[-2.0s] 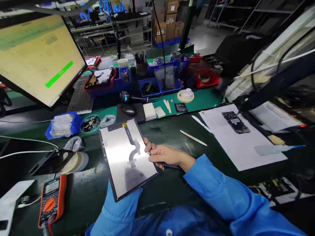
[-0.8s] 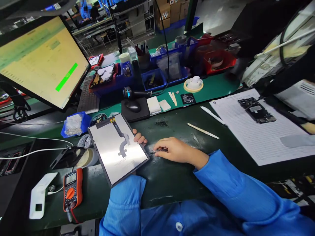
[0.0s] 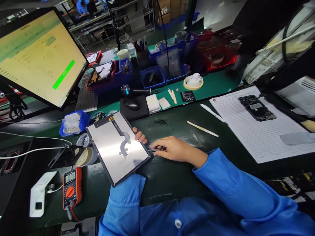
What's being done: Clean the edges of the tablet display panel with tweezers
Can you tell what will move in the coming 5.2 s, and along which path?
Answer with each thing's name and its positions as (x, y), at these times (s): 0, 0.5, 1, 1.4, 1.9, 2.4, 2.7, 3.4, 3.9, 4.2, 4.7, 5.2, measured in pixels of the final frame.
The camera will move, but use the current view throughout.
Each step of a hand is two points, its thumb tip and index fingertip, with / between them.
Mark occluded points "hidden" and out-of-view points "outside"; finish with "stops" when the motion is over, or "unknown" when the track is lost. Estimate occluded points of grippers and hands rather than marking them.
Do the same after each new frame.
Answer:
left hand: (129, 131)/(134, 133) (126, 130)/(133, 134) (124, 130)/(134, 133) (123, 130)/(134, 133) (122, 130)/(133, 133) (130, 130)/(134, 133) (122, 129)/(133, 133) (129, 131)/(134, 133) (125, 130)/(133, 132) stops

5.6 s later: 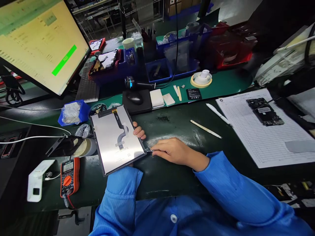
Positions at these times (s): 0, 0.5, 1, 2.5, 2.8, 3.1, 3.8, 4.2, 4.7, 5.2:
silver-backed tablet display panel: (117, 140) (118, 140) (117, 141) (114, 143) (114, 144) (114, 143) (107, 149) (115, 162) (117, 158) (114, 156)
metal tweezers: (155, 151) (155, 151) (155, 152) (157, 143) (158, 142) (156, 142) (157, 139) (163, 140) (161, 139) (161, 135)
left hand: (126, 124)/(133, 126) (129, 124)/(134, 126) (126, 125)/(134, 126) (120, 125)/(126, 123) (119, 125)/(125, 122) (120, 125)/(125, 122) (112, 130)/(121, 123) (129, 128)/(137, 125) (118, 132)/(137, 136) (121, 129)/(131, 133)
right hand: (153, 152)/(151, 153) (153, 152)/(151, 153) (152, 152)/(151, 153) (155, 142)/(152, 144) (155, 143)/(153, 144) (156, 142)/(155, 147) (152, 142)/(151, 139) (156, 142)/(162, 145) (155, 143)/(155, 141) (159, 136)/(156, 133)

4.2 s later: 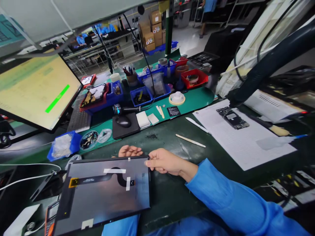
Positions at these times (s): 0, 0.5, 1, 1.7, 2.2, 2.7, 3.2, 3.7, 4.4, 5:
silver-backed tablet display panel: (106, 192) (109, 187) (106, 186) (106, 186) (104, 184) (105, 183) stops
left hand: (119, 154)/(126, 149) (109, 158)/(128, 159) (112, 155)/(122, 158) (112, 156)/(122, 158) (112, 153)/(125, 158) (114, 152)/(126, 157) (114, 151)/(125, 158) (114, 152)/(125, 158) (113, 153)/(123, 158) (115, 151)/(124, 157)
right hand: (144, 163)/(152, 165) (145, 164)/(146, 161) (149, 156)/(146, 154) (149, 156)/(145, 154) (149, 156)/(146, 156) (149, 156)/(144, 156) (149, 156)/(145, 157) (148, 157)/(145, 157) stops

